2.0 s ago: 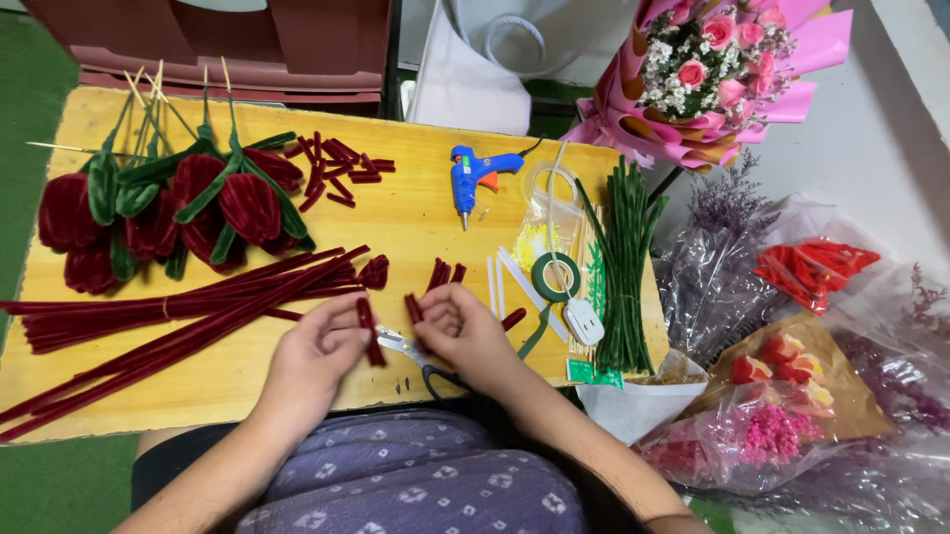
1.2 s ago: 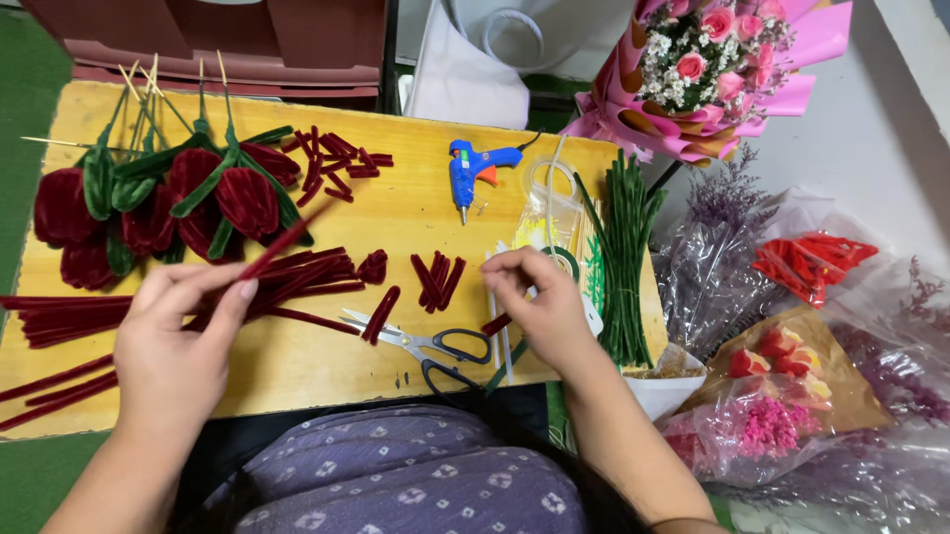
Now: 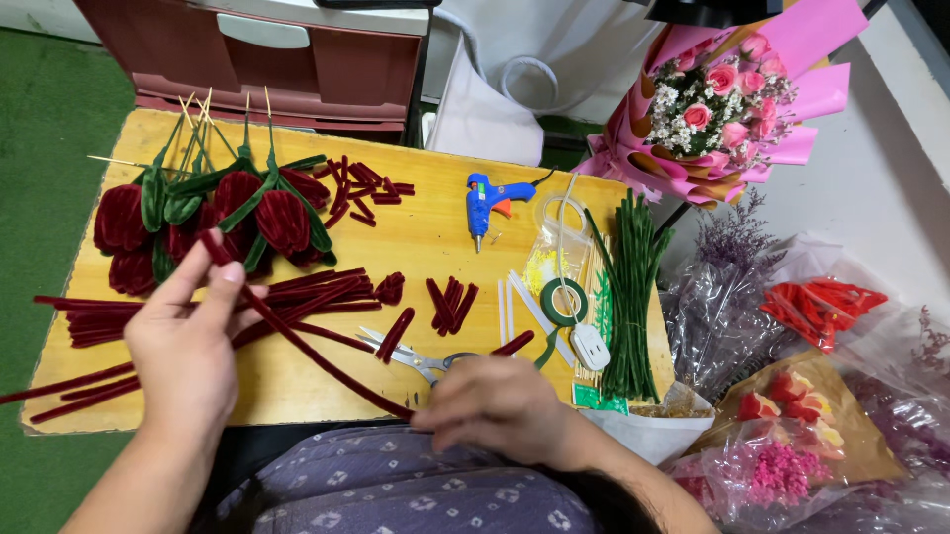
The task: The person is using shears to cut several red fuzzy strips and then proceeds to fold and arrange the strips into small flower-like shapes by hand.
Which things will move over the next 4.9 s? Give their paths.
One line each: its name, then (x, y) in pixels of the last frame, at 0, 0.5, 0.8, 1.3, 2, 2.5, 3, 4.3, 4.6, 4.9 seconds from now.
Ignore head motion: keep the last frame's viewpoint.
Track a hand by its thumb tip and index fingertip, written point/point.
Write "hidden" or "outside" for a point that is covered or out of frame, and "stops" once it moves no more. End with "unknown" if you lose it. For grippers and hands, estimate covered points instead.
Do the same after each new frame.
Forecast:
long red pipe cleaner: (294, 341) (365, 418) (387, 391) (390, 391) (380, 363) (420, 338) (409, 353) (442, 327) (423, 344) hidden
left hand: (238, 268)/(213, 234) (368, 346)/(380, 302) (374, 351)/(388, 313) (382, 353)/(390, 323) (399, 347)/(427, 346) (366, 328)/(421, 366) (395, 355)/(432, 372) (385, 381)/(401, 393) (373, 378)/(390, 378) (274, 326)/(274, 307)
right hand: (429, 447)/(419, 421) (410, 317)/(415, 311) (400, 319)/(404, 311) (403, 316)/(402, 312) (437, 298)/(430, 301) (493, 275)/(487, 277) (472, 291)/(465, 293) (509, 282)/(504, 281) (464, 289)/(446, 293) (355, 301)/(351, 271)

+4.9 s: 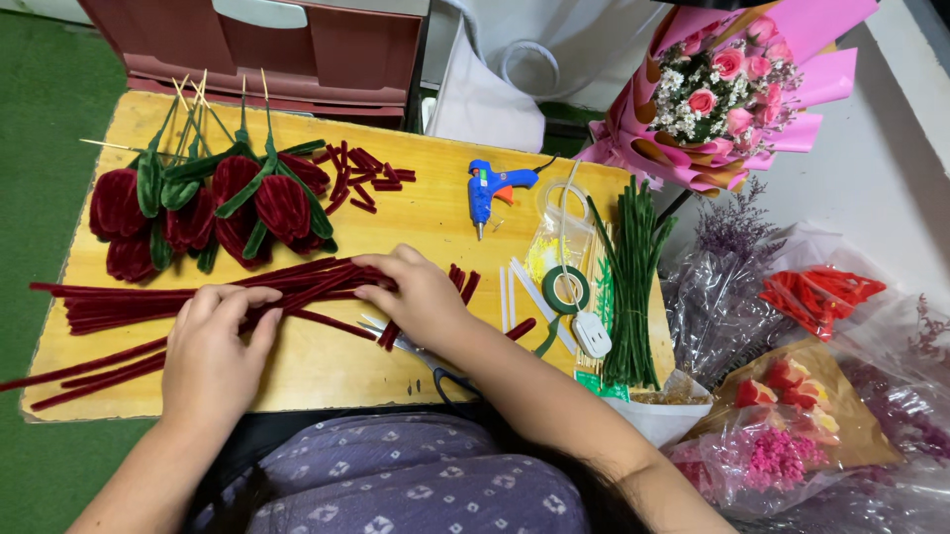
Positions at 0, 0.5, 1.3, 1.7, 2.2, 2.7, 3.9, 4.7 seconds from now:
long red pipe cleaner: hidden hidden (405, 271) (524, 299) (563, 309) (512, 288) (442, 308) (466, 290)
long red pipe cleaner: (297, 297) (288, 309) (290, 313) (365, 290) (393, 288) (379, 391) (394, 388) (400, 341)
left hand: (275, 316)/(275, 297) (272, 332)/(272, 311) (287, 327)/(288, 312) (291, 322)/(293, 306) (244, 298)/(246, 279) (305, 325)/(302, 299) (385, 339)/(413, 327) (396, 351)/(419, 344)
right hand: (357, 291)/(352, 261) (364, 291)/(366, 285) (389, 282)/(395, 266) (511, 260)/(500, 249) (537, 294)/(539, 288) (470, 306)/(470, 300) (389, 324)/(389, 319) (432, 283)/(430, 278)

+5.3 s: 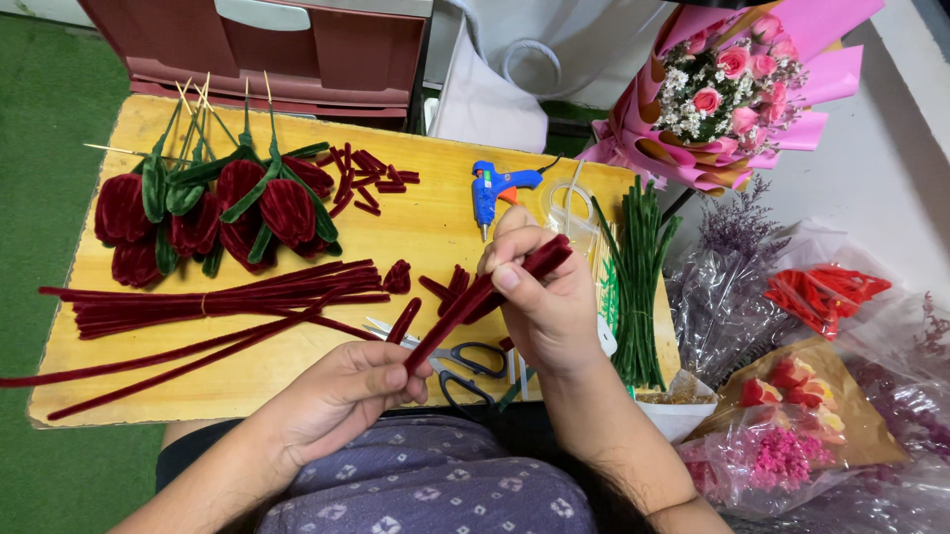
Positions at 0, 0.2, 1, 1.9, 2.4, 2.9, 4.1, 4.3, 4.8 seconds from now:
long red pipe cleaner: (522, 273) (531, 273) (473, 306) (462, 314) (479, 314) (484, 324) (489, 317) (474, 312) (457, 313)
long red pipe cleaner: (448, 322) (452, 325) (458, 318) (476, 307) (493, 302) (496, 317) (505, 304) (491, 292) (474, 293)
long red pipe cleaner: (171, 356) (171, 356) (171, 356) (206, 312) (224, 290) (222, 289) (364, 414) stops
left hand: (403, 377)/(426, 370) (407, 383)/(427, 379) (373, 357)/(379, 336) unknown
right hand: (495, 271)/(497, 264) (503, 275)/(505, 267) (478, 266)/(471, 311) (425, 312)/(411, 299) (454, 283)/(437, 284) (468, 285)/(449, 287) (448, 307)/(449, 300) (426, 306)/(429, 300) (408, 312)/(410, 301)

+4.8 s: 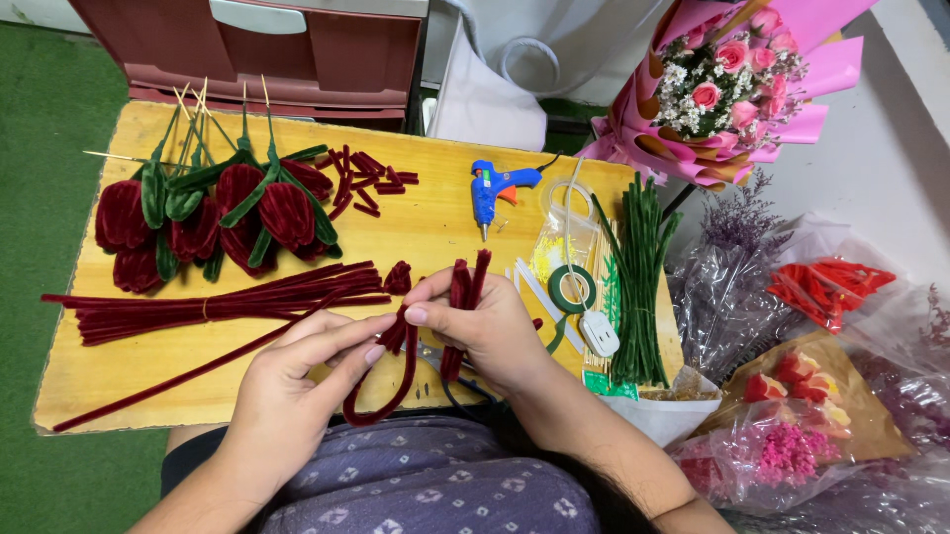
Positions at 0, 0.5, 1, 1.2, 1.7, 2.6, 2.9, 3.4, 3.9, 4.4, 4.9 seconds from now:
long red pipe cleaner: (457, 314) (451, 310) (450, 306) (454, 311) (465, 310) (545, 282) (576, 277) (555, 287) (460, 320) (458, 328) (456, 331)
long red pipe cleaner: (473, 294) (466, 298) (465, 299) (473, 298) (485, 304) (587, 275) (617, 268) (600, 276) hidden hidden hidden
long red pipe cleaner: (368, 418) (389, 365) (379, 379) (374, 385) (386, 398) (455, 335) (470, 338) (473, 340) (460, 317) hidden hidden
long red pipe cleaner: (205, 366) (205, 366) (205, 366) (205, 366) (205, 366) (205, 366) (205, 366) (205, 366) (205, 366) (255, 311) (203, 270)
left hand: (377, 353)/(394, 318) (386, 349)/(397, 317) (403, 336)/(418, 332) (403, 338)/(416, 339) (408, 356)/(426, 353) (422, 389)/(445, 389) (424, 395)/(445, 403) (425, 395)/(442, 406) (354, 344)/(358, 329) (262, 293)/(254, 267) (115, 238)/(92, 243)
right hand: (408, 314)/(409, 303) (405, 311)/(407, 310) (409, 315)/(405, 314) (418, 313)/(403, 304) (412, 323)/(409, 319) (500, 281)/(493, 276) (528, 273)/(520, 270) (531, 275)/(525, 275) (471, 281)/(457, 302) (429, 314)/(422, 313) (412, 340)/(400, 330)

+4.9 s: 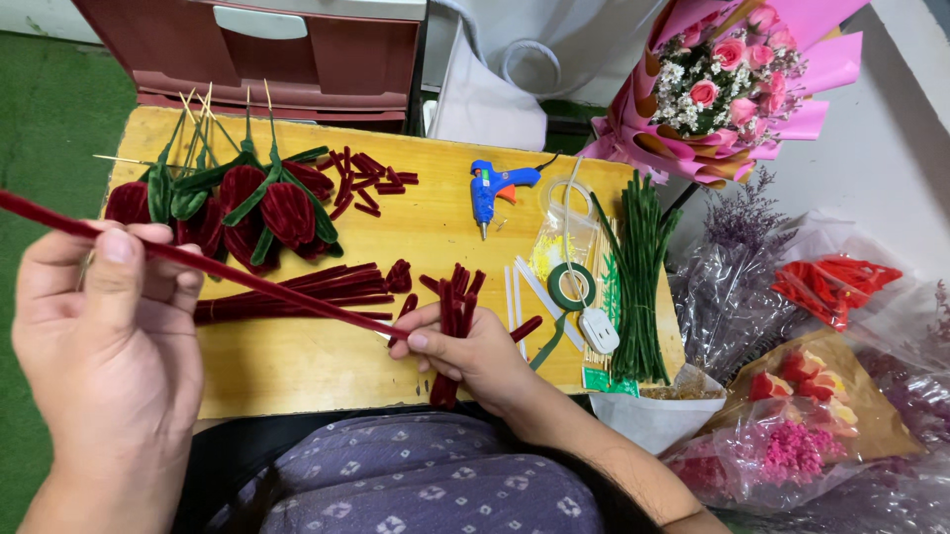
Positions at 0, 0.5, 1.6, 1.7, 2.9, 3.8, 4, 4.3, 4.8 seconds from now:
long red pipe cleaner: (454, 329) (468, 331) (494, 311) (480, 313) (450, 312) (504, 284) (527, 288) (554, 321) (586, 327)
long red pipe cleaner: (200, 264) (216, 284) (372, 402) (363, 408) (380, 402) (409, 349) (432, 342) (441, 365) (461, 370)
left hand: (120, 238)/(98, 243) (135, 258)/(136, 241) (347, 338)/(339, 328) (363, 339)/(356, 335) (395, 344)/(406, 330) (402, 363)/(423, 366) (406, 382)/(434, 372) (405, 402)/(429, 391) (408, 413)/(425, 406)
right hand: (410, 338)/(399, 329) (428, 332)/(427, 330) (448, 312)/(451, 305) (428, 323)/(430, 315) (407, 319)/(400, 324) (452, 290)/(448, 291) (466, 297)/(463, 298) (486, 327)/(477, 326) (528, 329)/(518, 327)

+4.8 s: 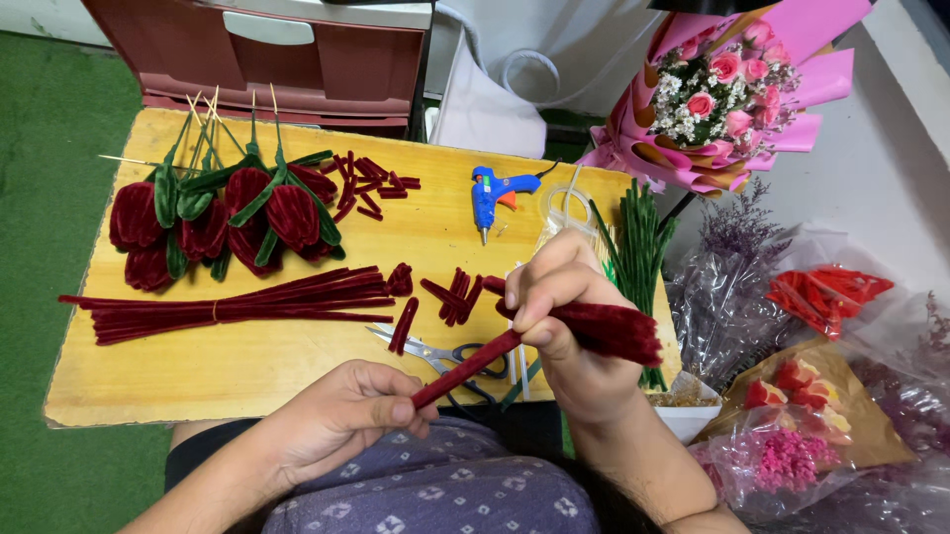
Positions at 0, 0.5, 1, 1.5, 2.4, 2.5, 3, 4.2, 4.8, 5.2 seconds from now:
long red pipe cleaner: (591, 325) (599, 328) (463, 307) (386, 275) (421, 267) (454, 276) (562, 269) (463, 311) (455, 313) (463, 318)
long red pipe cleaner: (466, 368) (469, 371) (449, 329) hidden hidden hidden hidden hidden hidden hidden
long red pipe cleaner: hidden hidden hidden hidden (281, 294) (301, 293) (387, 290) (392, 419) (387, 427) (399, 409)
left hand: (410, 412)/(427, 406) (411, 415)/(408, 416) (414, 368)/(409, 369) (290, 312)/(279, 281) (269, 312)/(264, 297) (268, 312)/(263, 297) (253, 309)/(256, 301) (385, 348)/(385, 293) (392, 350)/(392, 300) (395, 343)/(401, 314)
right hand: (534, 326)/(524, 324) (544, 328)/(536, 324) (446, 292)/(435, 276) (379, 295)/(381, 269) (399, 284)/(404, 279) (421, 281)/(428, 273) (524, 262)/(525, 255) (415, 346)/(415, 340) (401, 349)/(400, 346) (404, 340)/(405, 333)

